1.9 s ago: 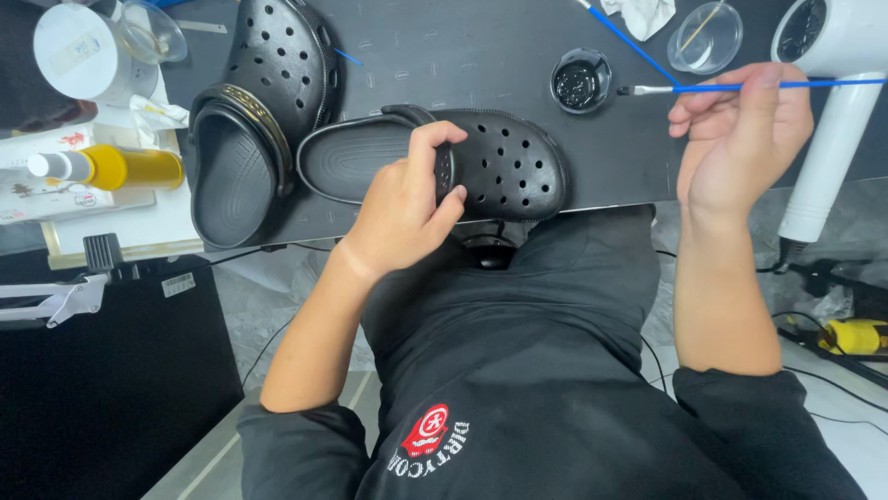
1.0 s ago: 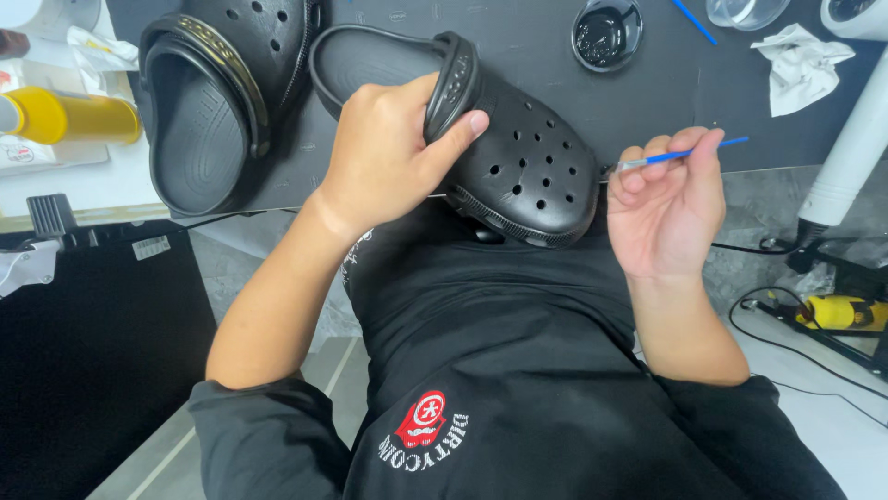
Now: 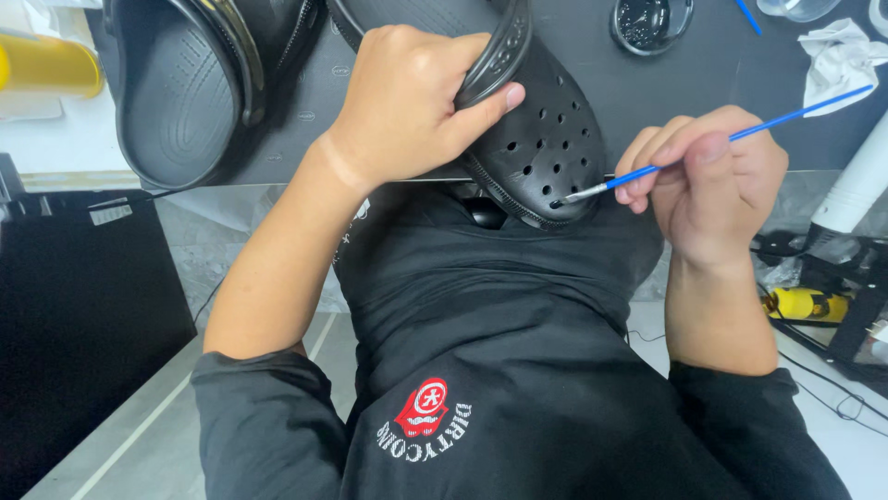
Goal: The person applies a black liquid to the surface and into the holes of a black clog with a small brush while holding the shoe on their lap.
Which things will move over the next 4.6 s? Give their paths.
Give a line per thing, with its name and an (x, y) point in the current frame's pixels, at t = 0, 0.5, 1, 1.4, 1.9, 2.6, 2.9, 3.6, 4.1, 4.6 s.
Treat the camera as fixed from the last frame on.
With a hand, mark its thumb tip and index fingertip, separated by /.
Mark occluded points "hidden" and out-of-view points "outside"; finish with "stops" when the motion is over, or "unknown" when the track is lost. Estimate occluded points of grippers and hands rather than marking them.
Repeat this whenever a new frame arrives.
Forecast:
black clog with plain black strap: (497, 86) (503, 87) (503, 85) (498, 81) (501, 83) (496, 81) (502, 74) (476, 135) (470, 152) (454, 147)
small blue-handled paintbrush: (710, 146) (681, 97) (701, 105) (694, 118) (717, 118) (714, 134) (742, 176) (706, 70) (678, 51) (649, 90)
left hand: (516, 93)/(469, 88) (533, 88)/(502, 70) (531, 91)/(503, 74) (528, 90)/(500, 73) (527, 93)/(489, 84) (519, 91)/(483, 85) (527, 79)/(480, 81) (458, 184)/(463, 151) (451, 204)/(466, 171) (495, 254)/(481, 187)
right hand: (720, 139)/(673, 161) (656, 102)/(633, 126) (681, 105)/(650, 128) (676, 113)/(646, 140) (703, 117)/(667, 137) (698, 132)/(662, 142) (777, 175)/(722, 170) (790, 63)/(725, 32) (737, 43)/(682, 23) (710, 73)/(655, 47)

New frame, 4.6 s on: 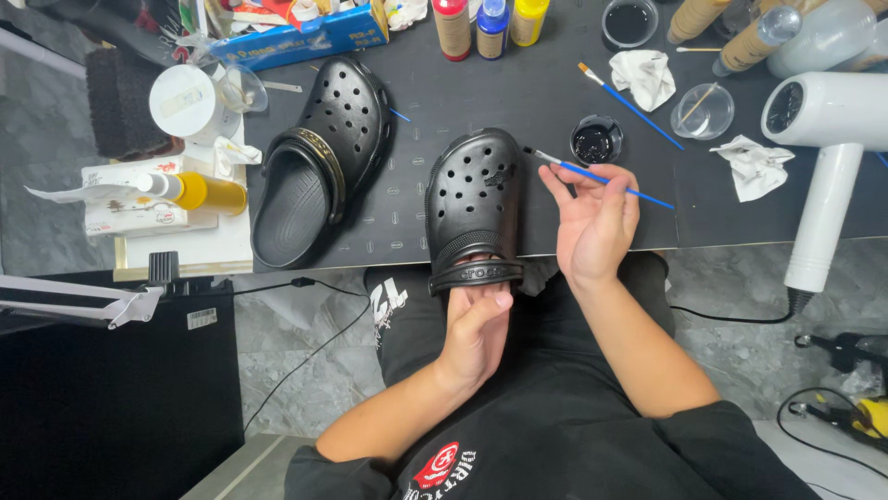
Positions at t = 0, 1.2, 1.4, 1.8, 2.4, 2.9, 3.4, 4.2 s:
black clog with plain black strap: (475, 222) (472, 228) (479, 258) (486, 290) (479, 309) (475, 301) (474, 297) (476, 293)
small blue-handled paintbrush: (599, 178) (544, 242) (571, 277) (637, 308) (635, 289) (595, 302) (601, 316) (599, 318)
left hand: (507, 297)/(496, 251) (416, 157)/(424, 131) (417, 162)/(454, 148) (434, 208)/(479, 174) (439, 230)/(485, 202) stops
right hand: (634, 164)/(598, 153) (510, 235)/(530, 217) (513, 282)/(556, 262) (636, 342)/(630, 300) (627, 285)/(609, 265) (575, 297)/(574, 283) (573, 302)/(570, 292) (571, 307)/(572, 294)

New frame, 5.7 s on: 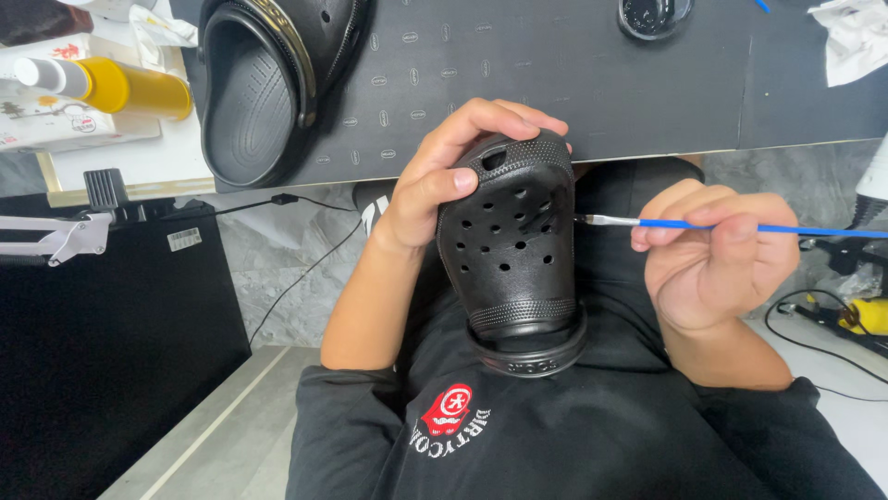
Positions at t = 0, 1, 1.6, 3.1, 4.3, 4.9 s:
black clog with plain black strap: (512, 256) (510, 254) (521, 251) (530, 247) (519, 246) (519, 250)
small blue-handled paintbrush: (733, 228) (725, 259) (734, 242) (757, 260) (721, 296) (726, 297)
right hand: (742, 220)/(699, 221) (708, 249)/(682, 219) (736, 245)/(701, 210) (738, 252)/(696, 225) (685, 285)/(654, 261) (697, 297)/(668, 261)

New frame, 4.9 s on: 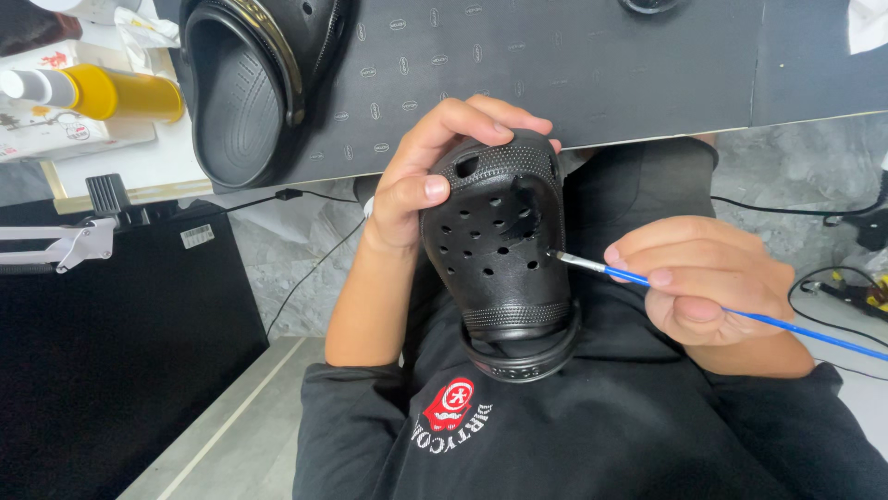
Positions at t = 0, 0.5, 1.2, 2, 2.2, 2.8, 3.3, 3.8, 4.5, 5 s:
small blue-handled paintbrush: (716, 304) (695, 325) (686, 343) (678, 347) (653, 369) (682, 356) (674, 351) (650, 375) (664, 350) (677, 372)
left hand: (439, 186)/(494, 150) (448, 189)/(507, 148) (456, 194)/(512, 149) (457, 191)/(509, 146) (455, 193)/(507, 148) (455, 191)/(510, 146) (455, 189)/(511, 145) (456, 186)/(507, 142) (455, 172)/(508, 129) (453, 178)/(506, 137)
right hand: (682, 305)/(658, 263) (662, 316)/(657, 273) (638, 314)/(651, 282) (643, 323)/(653, 283) (615, 355)/(627, 307) (634, 345)/(645, 298) (617, 337)/(631, 293) (602, 362)/(613, 311) (611, 325)/(616, 290) (629, 365)/(625, 312)

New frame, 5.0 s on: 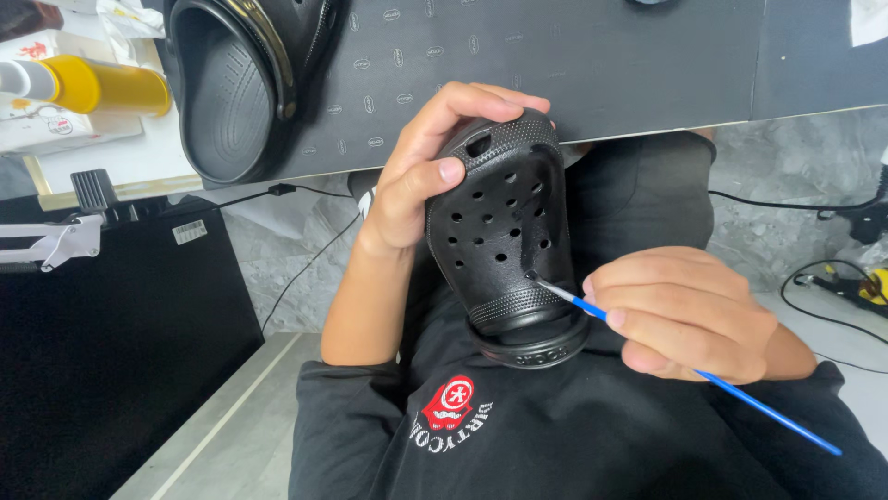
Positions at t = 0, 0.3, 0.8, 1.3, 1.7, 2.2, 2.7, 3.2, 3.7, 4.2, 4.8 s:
small blue-handled paintbrush: (680, 362) (706, 327) (716, 335) (721, 323) (731, 313) (728, 281) (728, 244) (703, 304) (704, 307) (707, 300) (701, 286)
left hand: (452, 168)/(506, 126) (449, 183)/(505, 138) (450, 189)/(506, 143) (447, 187)/(503, 141) (441, 181)/(494, 137) (440, 183)/(497, 142) (441, 180)/(493, 140) (438, 180)/(490, 139) (423, 172)/(475, 131) (399, 165)/(447, 127) (403, 170)/(451, 132)
right hand: (631, 356)/(627, 302) (642, 311)/(646, 270) (657, 317)/(667, 294) (651, 300)/(671, 287) (674, 313)/(660, 276) (733, 289)/(687, 254) (739, 248)/(696, 226) (674, 298)/(648, 272) (661, 293)/(643, 268) (653, 282)/(640, 259) (653, 275)/(641, 244)

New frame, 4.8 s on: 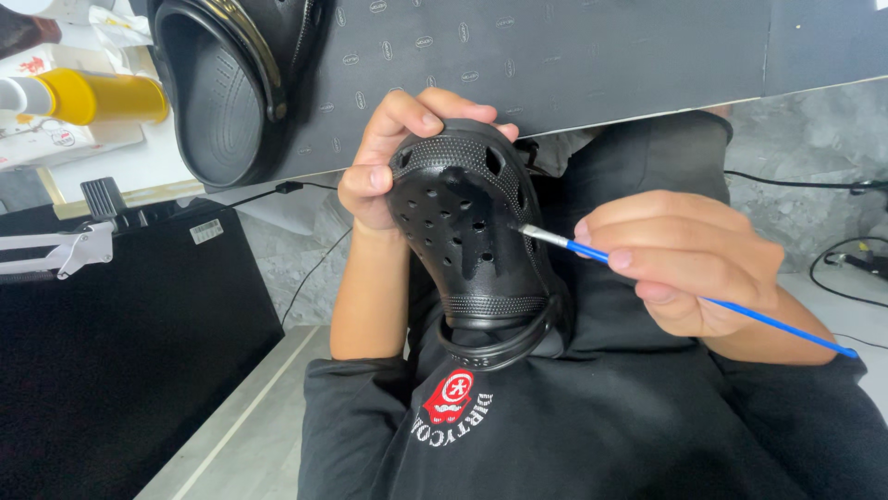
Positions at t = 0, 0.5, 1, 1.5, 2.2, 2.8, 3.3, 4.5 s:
small blue-handled paintbrush: (683, 290) (696, 302) (702, 312) (710, 304) (691, 303) (680, 271) (683, 284) (632, 311)
left hand: (382, 174)/(429, 133) (383, 175)/(431, 133) (386, 176)/(437, 134) (400, 167)/(453, 131) (408, 179)/(466, 135) (410, 183)/(469, 135) (409, 188)/(471, 140) (419, 178)/(475, 120)
right hand: (633, 279)/(621, 245) (643, 287)/(628, 258) (645, 295)/(632, 269) (661, 293)/(641, 265) (637, 287)/(633, 252) (639, 268)/(633, 227) (636, 270)/(635, 232) (597, 280)/(607, 263)

